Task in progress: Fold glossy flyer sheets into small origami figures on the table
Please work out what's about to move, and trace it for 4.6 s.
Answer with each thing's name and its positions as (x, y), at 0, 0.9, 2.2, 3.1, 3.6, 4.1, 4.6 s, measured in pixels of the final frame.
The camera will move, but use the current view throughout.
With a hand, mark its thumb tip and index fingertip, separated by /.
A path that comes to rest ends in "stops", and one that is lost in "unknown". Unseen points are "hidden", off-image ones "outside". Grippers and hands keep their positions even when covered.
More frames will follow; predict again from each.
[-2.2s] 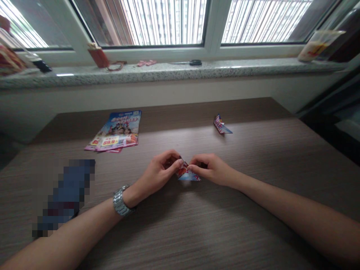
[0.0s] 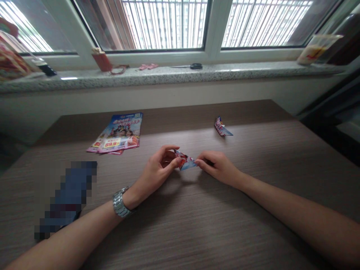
left hand: (182, 160)/(180, 150) (183, 162)/(184, 154) (189, 169)/(188, 160) (192, 173)/(187, 158) (189, 170)/(187, 154) (185, 166)/(186, 156) (184, 166)/(188, 156)
right hand: (195, 162)/(198, 167) (192, 165)/(190, 166) (191, 167)/(190, 165) (189, 169)/(188, 161) (190, 165)/(189, 159) (193, 162)/(191, 159) (193, 162)/(189, 157)

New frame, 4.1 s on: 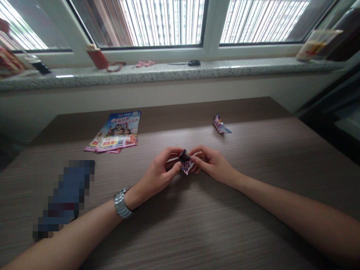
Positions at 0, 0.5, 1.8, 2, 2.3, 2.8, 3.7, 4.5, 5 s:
folded glossy flyer paper: (186, 162) (186, 162) (186, 160) (186, 161) (185, 163) (184, 162) (185, 163) (185, 168) (188, 171)
left hand: (183, 164)/(184, 154) (182, 164)/(186, 154) (184, 163)/(184, 159) (185, 166)/(185, 161) (184, 162)/(183, 156) (182, 160)/(181, 158) (183, 160)/(181, 161) (185, 164)/(185, 166) (186, 166)/(186, 168)
right hand: (191, 159)/(189, 157) (191, 159)/(187, 154) (189, 163)/(188, 155) (187, 169)/(187, 158) (187, 171)/(187, 162) (187, 173)/(187, 168) (187, 169)/(185, 167) (187, 169)/(188, 172) (188, 165)/(190, 169)

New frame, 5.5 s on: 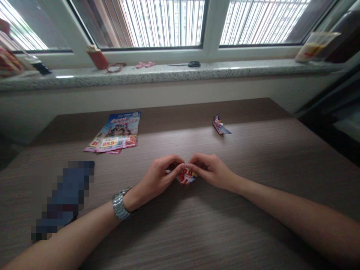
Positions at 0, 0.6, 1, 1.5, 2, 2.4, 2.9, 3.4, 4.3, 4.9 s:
folded glossy flyer paper: (187, 174) (185, 168) (185, 165) (185, 165) (187, 166) (186, 167) (185, 164) (182, 161) (185, 161) (184, 164)
left hand: (186, 167)/(186, 171) (182, 162)/(181, 166) (183, 162)/(183, 165) (183, 163)/(183, 165) (184, 165)/(185, 167) (184, 165)/(182, 170) (182, 161)/(182, 167) (180, 157)/(179, 165) (180, 162)/(180, 165) (182, 162)/(184, 159)
right hand: (188, 168)/(190, 172) (187, 167)/(187, 169) (190, 164)/(190, 166) (188, 166)/(186, 166) (190, 164)/(188, 166) (190, 164)/(187, 168) (190, 162)/(186, 165) (191, 168)/(183, 158) (191, 164)/(188, 166) (190, 165)/(189, 168)

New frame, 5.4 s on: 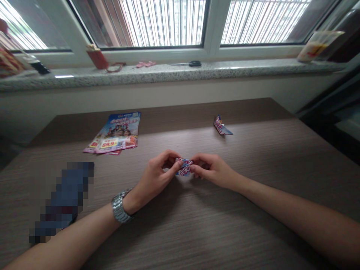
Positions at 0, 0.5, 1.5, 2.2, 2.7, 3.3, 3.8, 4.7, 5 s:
folded glossy flyer paper: (184, 167) (185, 170) (185, 175) (185, 170) (186, 173) (188, 167) (187, 170) (189, 163) (186, 163)
left hand: (184, 163)/(182, 163) (186, 166)/(185, 166) (187, 168)/(187, 172) (183, 164)/(183, 167) (184, 165)/(185, 168) (184, 165)/(186, 166) (184, 168)/(187, 168) (185, 165)/(185, 163) (182, 161)/(182, 162)
right hand: (190, 168)/(188, 168) (189, 168)/(189, 172) (189, 169)/(189, 173) (191, 164)/(192, 169) (191, 166)/(192, 172) (192, 161)/(193, 167) (191, 165)/(190, 165) (193, 157)/(194, 158) (191, 162)/(194, 161)

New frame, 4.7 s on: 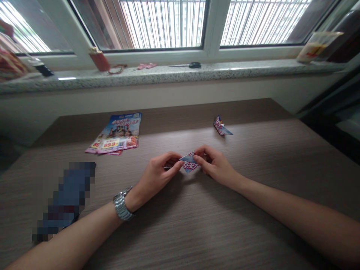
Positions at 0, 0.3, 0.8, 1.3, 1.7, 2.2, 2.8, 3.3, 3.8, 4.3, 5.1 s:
folded glossy flyer paper: (190, 163) (186, 163) (184, 166) (185, 170) (187, 169) (187, 170) (187, 167) (186, 158) stops
left hand: (185, 164)/(185, 163) (182, 161)/(182, 161) (181, 161)/(182, 163) (184, 164)/(186, 163) (185, 166)/(186, 164) (184, 167)/(186, 166) (183, 164)/(184, 162) (176, 158)/(175, 157) (175, 162)/(177, 160) (177, 164)/(183, 158) (179, 166)/(177, 166)
right hand: (193, 157)/(194, 158) (191, 162)/(194, 161) (190, 166)/(190, 163) (189, 167)/(188, 166) (191, 166)/(190, 165) (190, 166)/(189, 167) (192, 161)/(192, 162) (198, 155)/(197, 154) (197, 158)/(194, 154) (193, 167)/(188, 162) (195, 165)/(196, 163)

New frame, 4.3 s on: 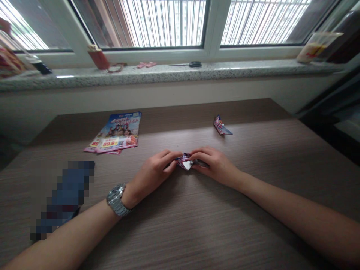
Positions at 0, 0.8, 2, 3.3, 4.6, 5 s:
left hand: (176, 163)/(183, 157) (179, 165)/(177, 165) (182, 169)/(185, 163) (184, 167)/(187, 165) (187, 178)/(193, 160) (185, 179)/(191, 161)
right hand: (192, 167)/(187, 162) (194, 165)/(195, 163) (191, 168)/(191, 166) (191, 166)/(190, 165) (194, 162)/(189, 154) (194, 180)/(187, 156)

